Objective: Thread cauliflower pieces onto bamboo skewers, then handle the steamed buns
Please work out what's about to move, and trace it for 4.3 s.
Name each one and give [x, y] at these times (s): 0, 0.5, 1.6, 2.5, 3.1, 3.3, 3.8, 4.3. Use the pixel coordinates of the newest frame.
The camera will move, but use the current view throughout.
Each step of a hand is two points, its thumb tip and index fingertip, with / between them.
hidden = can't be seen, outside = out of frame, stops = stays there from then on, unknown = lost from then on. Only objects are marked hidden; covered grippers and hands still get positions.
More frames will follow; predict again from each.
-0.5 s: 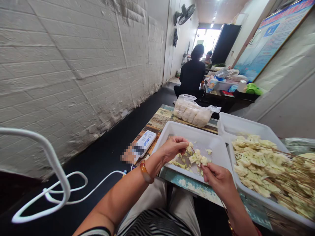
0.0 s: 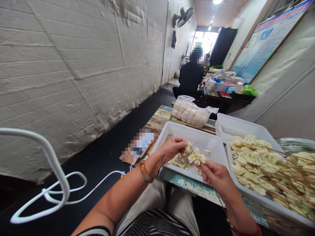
bamboo skewer with cauliflower: [202, 165] [202, 161] [202, 158] [197, 158] [210, 158] [212, 159] stops
cauliflower floret: [189, 146] [190, 145] [196, 137] [190, 140] [205, 138] [208, 140] stops
left hand: [191, 144]/[188, 147] [190, 139]/[192, 145] [183, 133]/[187, 136] [198, 145]/[195, 139] [180, 139]/[182, 138] [174, 146]/[176, 146] [170, 152]/[170, 155] [189, 142]/[189, 140]
right hand: [199, 164]/[198, 174] [198, 160]/[194, 165] [200, 156]/[196, 160] [195, 158]/[191, 160] [208, 159]/[204, 156] [210, 160]/[207, 158] stops

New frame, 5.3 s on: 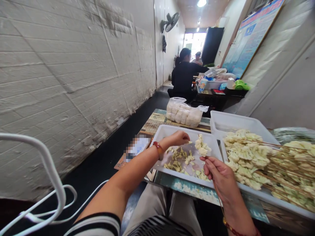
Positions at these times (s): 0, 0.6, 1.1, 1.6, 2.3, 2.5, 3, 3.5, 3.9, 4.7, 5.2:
bamboo skewer with cauliflower: [207, 159] [199, 164] [193, 165] [196, 166] [194, 164] stops
cauliflower floret: [200, 140] [189, 148] hidden hidden hidden hidden hidden hidden hidden hidden hidden
cauliflower floret: [190, 142] [182, 143] [176, 143] [175, 141] [175, 142] [175, 142] [174, 143] [175, 143] [177, 145] [175, 143] [174, 144]
left hand: [188, 144]/[189, 144] [180, 141]/[183, 140] [176, 143]/[176, 140] [175, 142]/[175, 139] [175, 144]/[175, 141] [175, 145]/[175, 141] [178, 147]/[175, 137] [177, 147]/[177, 142] [177, 147]/[177, 144] [177, 147]/[176, 143] [177, 147]/[175, 141]
right hand: [205, 160]/[200, 160] [198, 166]/[193, 167] [193, 166]/[188, 168] [194, 167]/[190, 167] stops

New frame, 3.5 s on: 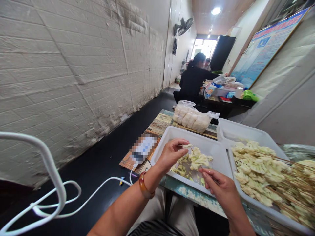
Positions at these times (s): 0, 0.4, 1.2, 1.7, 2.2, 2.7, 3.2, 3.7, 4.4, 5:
bamboo skewer with cauliflower: [203, 170] [203, 171] [202, 170] [202, 171] [202, 171] [202, 171] [202, 171] [203, 169] [202, 167] [202, 163]
cauliflower floret: [188, 146] [189, 148] [187, 146] [186, 146] [186, 147] [188, 150] [190, 151] [192, 150] [191, 148] [193, 146]
left hand: [190, 150]/[189, 145] [190, 150]/[189, 147] [190, 150]/[188, 146] [189, 150]/[186, 144] [189, 149]/[187, 147] [190, 151]/[187, 150] [191, 153]/[187, 151] [191, 150]/[189, 148] [200, 154]/[197, 150] [203, 153]/[195, 148]
right hand: [203, 173]/[199, 170] [203, 173]/[199, 170] [202, 174]/[198, 171] [202, 174]/[198, 171] [202, 175]/[198, 172] [202, 175]/[198, 172] [203, 174]/[199, 173] [203, 172]/[199, 172] [201, 169]/[197, 167] [201, 167]/[197, 164]

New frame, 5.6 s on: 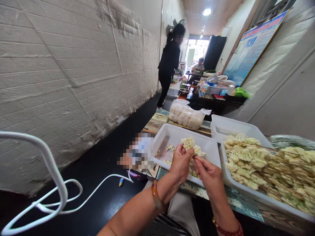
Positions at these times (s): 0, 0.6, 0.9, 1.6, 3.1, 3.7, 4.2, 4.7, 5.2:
bamboo skewer with cauliflower: [196, 157] [196, 157] [196, 157] [196, 159] [197, 160] [215, 156] [215, 160] [213, 162] [212, 161]
cauliflower floret: [186, 142] [186, 140] [186, 141] [186, 142] [188, 142] [209, 137] [211, 142] [209, 143] [208, 143]
left hand: [196, 148]/[191, 144] [193, 145]/[192, 145] [195, 148]/[193, 148] [192, 143]/[190, 143] [185, 137]/[185, 138] [181, 139]/[182, 139] [176, 157]/[179, 159] [176, 161]/[178, 164] [188, 144]/[186, 145]
right hand: [195, 160]/[191, 157] [195, 160]/[191, 158] [195, 160]/[191, 158] [194, 161]/[190, 159] [195, 161]/[191, 159] [213, 159]/[212, 156] [213, 164]/[212, 167] [212, 166]/[213, 170] [211, 167]/[211, 171]

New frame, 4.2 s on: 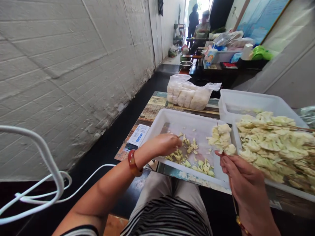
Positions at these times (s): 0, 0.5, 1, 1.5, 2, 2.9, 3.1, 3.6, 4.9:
bamboo skewer with cauliflower: [224, 153] [222, 156] [221, 154] [217, 154] [214, 154] [197, 159] stops
cauliflower floret: [219, 129] [216, 132] [215, 131] [211, 131] [205, 130] hidden hidden hidden hidden
small cauliflower floret: hidden hidden [184, 136] [179, 131] [176, 132] [174, 129] [176, 131] [179, 133] [182, 140]
left hand: [175, 149]/[179, 151] [176, 154]/[177, 157] [187, 137]/[185, 137] [182, 135]/[180, 135] [182, 131]/[180, 129] [177, 129]/[177, 129] [178, 130]/[179, 131] [181, 134]/[181, 134] [184, 142]/[180, 142]
right hand: [221, 158]/[220, 161] [220, 162]/[221, 165] [218, 162]/[218, 166] [216, 163]/[214, 161] [211, 160]/[208, 156] [197, 166]/[193, 163] [197, 165]/[193, 162] [198, 163]/[193, 161] [197, 164]/[193, 166]

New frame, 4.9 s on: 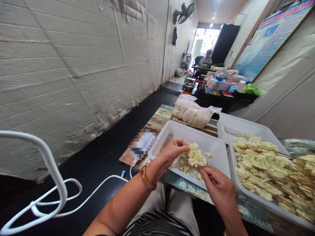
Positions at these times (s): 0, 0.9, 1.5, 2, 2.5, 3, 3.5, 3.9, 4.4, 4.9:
bamboo skewer with cauliflower: [202, 167] [199, 163] [225, 158] [222, 160] [219, 161] outside outside outside outside outside
small cauliflower floret: [191, 147] [187, 142] [215, 135] [213, 139] [207, 139] hidden hidden hidden hidden hidden
white plastic tray with cauliflower bits: [191, 153] [191, 153] [190, 154] [188, 161] [182, 151] [183, 151] [185, 152] stops
left hand: [193, 149]/[189, 149] [194, 143]/[188, 148] [190, 189]/[194, 181] [186, 186]/[190, 186] [186, 177]/[190, 178] [190, 177]/[196, 173] stops
right hand: [202, 171]/[198, 173] [204, 172]/[197, 169] [227, 168]/[223, 163] [223, 173]/[222, 167] [226, 174]/[218, 170] outside unknown

